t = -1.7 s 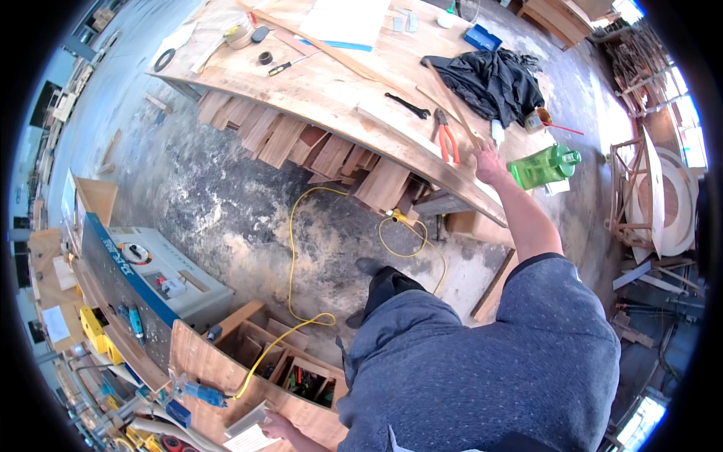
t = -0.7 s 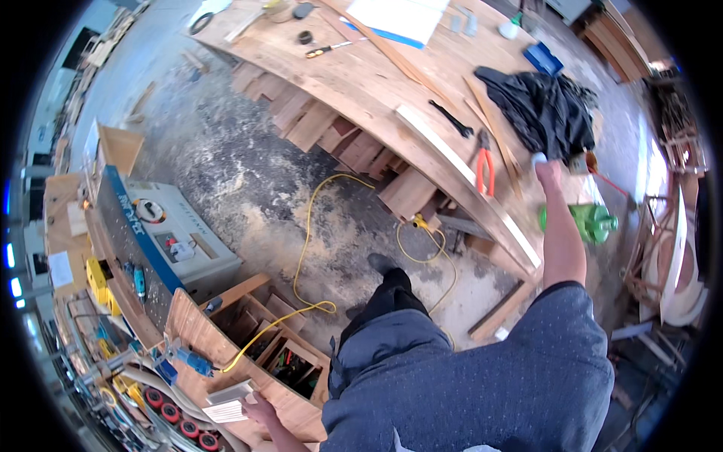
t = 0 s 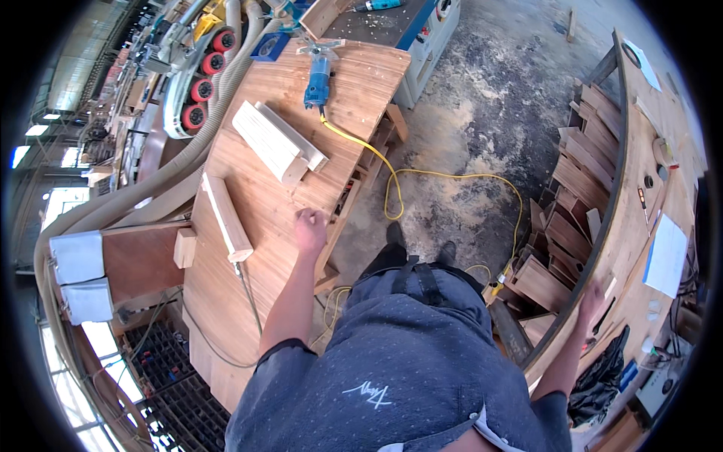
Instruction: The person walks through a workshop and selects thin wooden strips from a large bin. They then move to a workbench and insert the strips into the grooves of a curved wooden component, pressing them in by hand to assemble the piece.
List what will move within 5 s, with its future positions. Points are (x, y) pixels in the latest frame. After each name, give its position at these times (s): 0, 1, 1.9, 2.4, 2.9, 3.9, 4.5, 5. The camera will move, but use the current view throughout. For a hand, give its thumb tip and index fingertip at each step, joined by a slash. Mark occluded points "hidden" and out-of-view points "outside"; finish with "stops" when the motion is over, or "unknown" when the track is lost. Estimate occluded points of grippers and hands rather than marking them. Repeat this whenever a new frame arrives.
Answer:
small white glue bottle: hidden hidden hidden (429, 97) (369, 104) (304, 163) stops
left hand: (319, 212)/(313, 209) (280, 142)/(254, 141) (286, 146)/(255, 144) (285, 142)/(256, 143) (280, 125)/(248, 132) stops
right hand: (594, 279)/(589, 283) (408, 116)/(416, 109) (415, 104)/(422, 104) (443, 98)/(448, 102) (380, 109)/(382, 103) (316, 173)/(324, 172) stops

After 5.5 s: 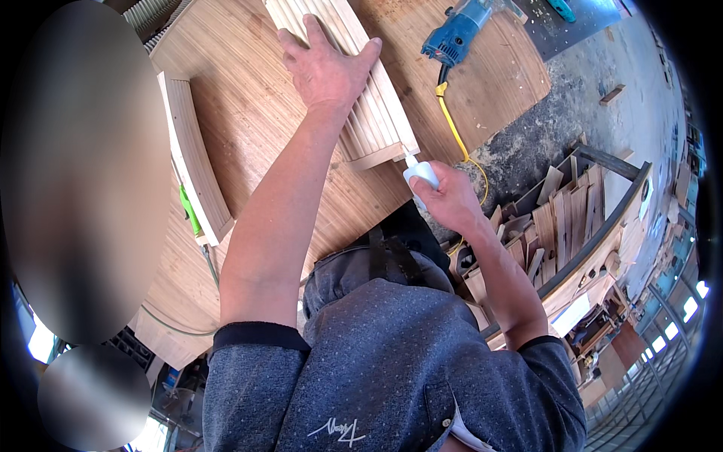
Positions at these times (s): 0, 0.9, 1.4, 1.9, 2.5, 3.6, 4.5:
small white glue bottle: (420, 177) (502, 165) (496, 119) hidden hidden hidden hidden
wide fluted curved wooden component: (348, 79) (330, 84) (299, 73) (293, 80) (335, 78) (335, 65) (260, 116)
left hand: (373, 50)/(302, 22) (350, 48)/(289, 23) (326, 36)/(272, 22) (306, 47)/(267, 29) (338, 49)/(275, 48) (366, 169)/(336, 136) (200, 140)/(235, 104)
right hand: (415, 181)/(418, 177) (499, 165)/(501, 164) (493, 120)/(494, 121) (491, 90)/(481, 80) (511, 124)/(515, 120) (390, 75)/(389, 87) (364, 87)/(340, 97)

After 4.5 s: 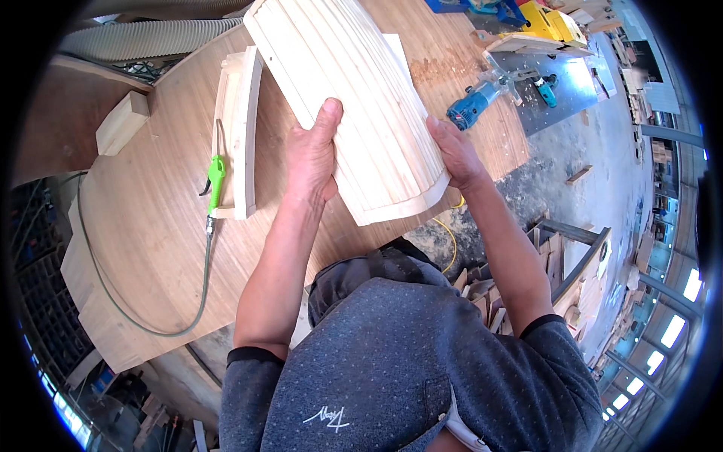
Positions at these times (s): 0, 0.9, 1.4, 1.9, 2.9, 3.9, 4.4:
wide fluted curved wooden component: (356, 111) (363, 113) (377, 121) (371, 130) (361, 101) (363, 87) (366, 90)
left hand: (333, 97)/(338, 94) (346, 106)/(348, 100) (335, 98)/(353, 97) (332, 109)/(349, 112) (362, 159)/(347, 131) (347, 142)/(346, 116) (349, 130)/(344, 101)
right hand: (430, 118)/(402, 124) (437, 131)/(406, 132) (453, 129)/(416, 126) (447, 132)/(414, 133) (419, 121)/(400, 123) (420, 117)/(399, 100) (414, 120)/(398, 100)

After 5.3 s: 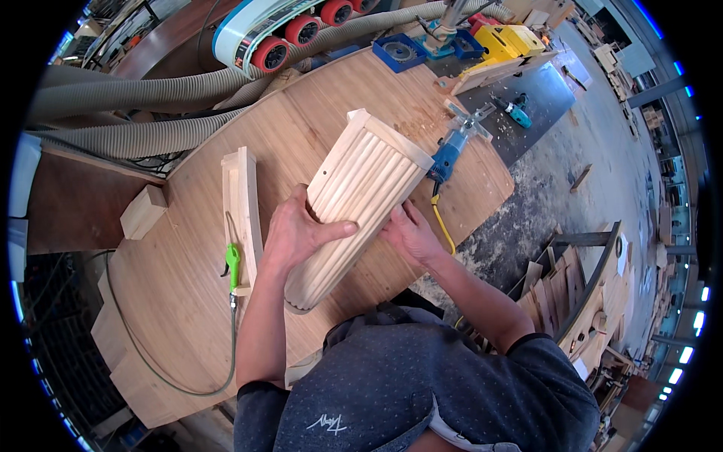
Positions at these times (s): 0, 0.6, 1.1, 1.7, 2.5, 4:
wide fluted curved wooden component: (356, 203) (354, 191) (351, 197) (338, 184) (338, 184) (334, 222)
left hand: (356, 230)/(319, 199) (347, 232)/(319, 190) (339, 239)/(307, 184) (358, 218)/(310, 180) (323, 188)/(313, 172) (246, 224)/(237, 222)
right hand: (395, 204)/(382, 189) (384, 211)/(386, 177) (369, 224)/(374, 180) (340, 146)/(358, 181) (417, 179)/(417, 188) (393, 283)/(393, 272)

